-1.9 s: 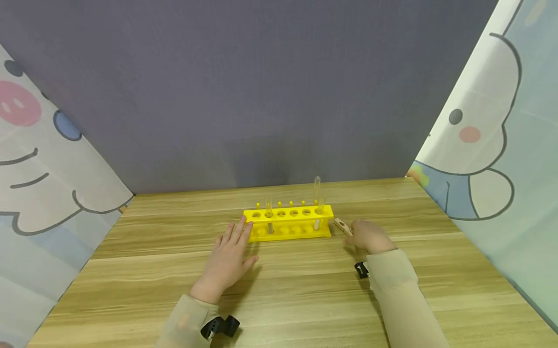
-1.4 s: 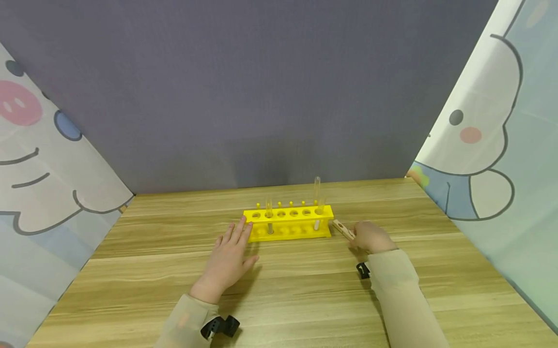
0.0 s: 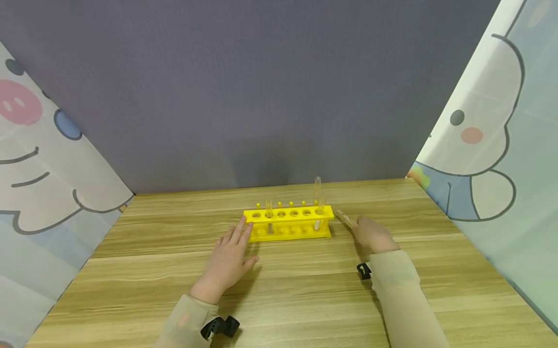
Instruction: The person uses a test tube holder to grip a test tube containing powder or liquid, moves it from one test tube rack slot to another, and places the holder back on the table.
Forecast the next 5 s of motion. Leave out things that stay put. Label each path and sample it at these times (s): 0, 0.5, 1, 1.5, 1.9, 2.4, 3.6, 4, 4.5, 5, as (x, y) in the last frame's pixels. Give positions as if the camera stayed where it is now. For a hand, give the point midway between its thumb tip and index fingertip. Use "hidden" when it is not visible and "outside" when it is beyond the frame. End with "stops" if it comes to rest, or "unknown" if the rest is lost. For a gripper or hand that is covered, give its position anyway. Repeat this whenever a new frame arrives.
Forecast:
wooden test tube holder: (350, 223) (351, 222) (350, 219) (350, 214) (348, 209) (347, 207) (346, 203) (345, 202) (344, 199) (341, 199)
right hand: (360, 233) (360, 231) (359, 229) (355, 222) (355, 220) (353, 218) (352, 215) stops

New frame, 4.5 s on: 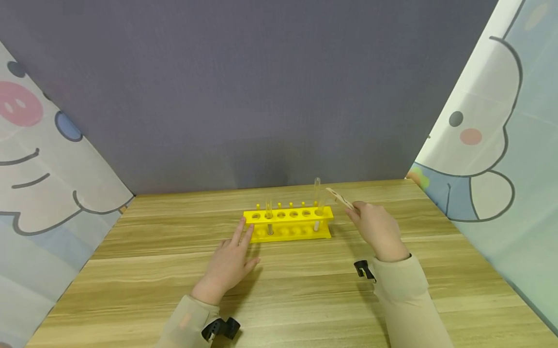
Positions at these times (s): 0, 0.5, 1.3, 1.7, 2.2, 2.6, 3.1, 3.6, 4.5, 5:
wooden test tube holder: (344, 200) (341, 200) (335, 201) (334, 200) (336, 198) (336, 196) (334, 196) (321, 197) (306, 198) (303, 198)
right hand: (351, 214) (348, 214) (342, 215) (341, 214) (343, 212) (343, 210) (341, 209) (329, 214) (313, 214) (309, 213)

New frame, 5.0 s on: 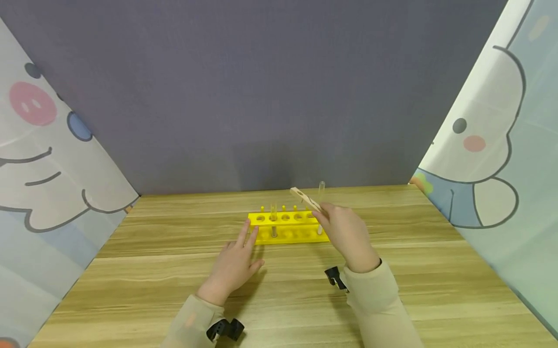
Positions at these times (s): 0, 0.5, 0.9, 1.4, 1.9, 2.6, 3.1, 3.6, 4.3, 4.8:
wooden test tube holder: (309, 200) (306, 200) (302, 201) (299, 201) (297, 201) (291, 200) (287, 200) (282, 199) stops
right hand: (314, 215) (311, 216) (309, 216) (306, 217) (303, 215) (297, 214) (293, 215) (290, 217) (291, 215) (294, 219)

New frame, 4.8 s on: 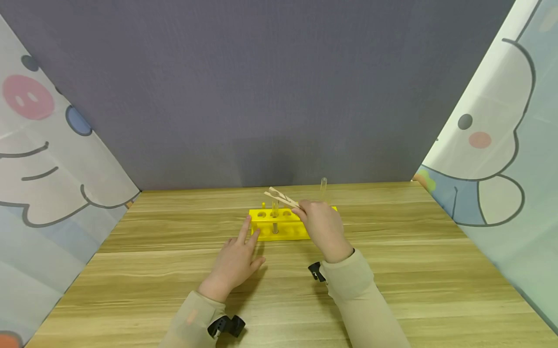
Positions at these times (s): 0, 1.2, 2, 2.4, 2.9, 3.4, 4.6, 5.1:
wooden test tube holder: (284, 199) (284, 204) (286, 205) (285, 206) (285, 205) (284, 207) (285, 210) (284, 213)
right hand: (295, 217) (294, 217) (295, 218) (299, 225) (298, 224) (297, 226) stops

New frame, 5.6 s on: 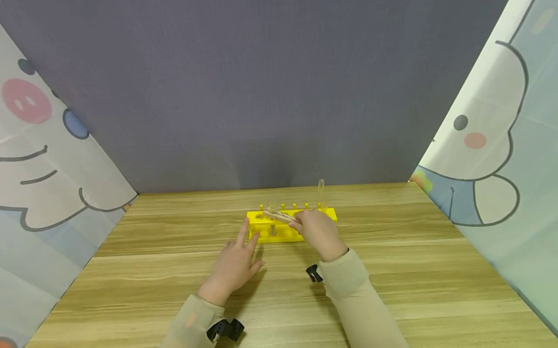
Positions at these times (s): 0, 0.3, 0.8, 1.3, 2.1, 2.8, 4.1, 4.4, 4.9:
wooden test tube holder: (282, 217) (282, 216) (282, 217) (282, 212) (282, 210) (283, 209) (284, 205) stops
glass test tube with gray powder: (272, 217) (273, 216) (273, 216) (273, 213) (274, 210) (274, 208) (275, 203) stops
right hand: (293, 232) (293, 232) (292, 231) (291, 227) (291, 226) (292, 225) (294, 221) (293, 218) (295, 216)

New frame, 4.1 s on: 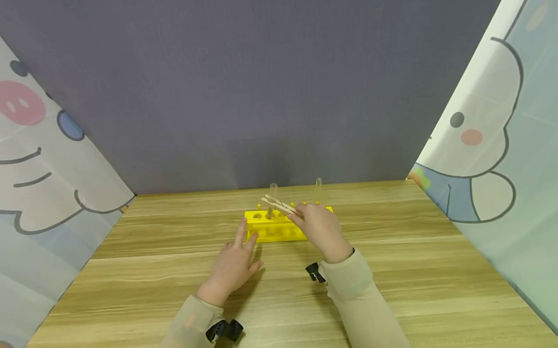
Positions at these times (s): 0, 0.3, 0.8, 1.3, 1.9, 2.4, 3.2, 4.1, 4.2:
wooden test tube holder: (281, 205) (281, 204) (283, 202) (286, 199) (292, 198) (297, 199) (295, 206) (294, 210) (294, 210)
glass test tube with gray powder: (272, 203) (272, 202) (273, 200) (276, 198) (282, 196) (286, 197) (285, 203) (284, 208) (285, 209)
right hand: (290, 221) (290, 217) (292, 216) (295, 217) (302, 216) (306, 216) (305, 220) (305, 227) (304, 227)

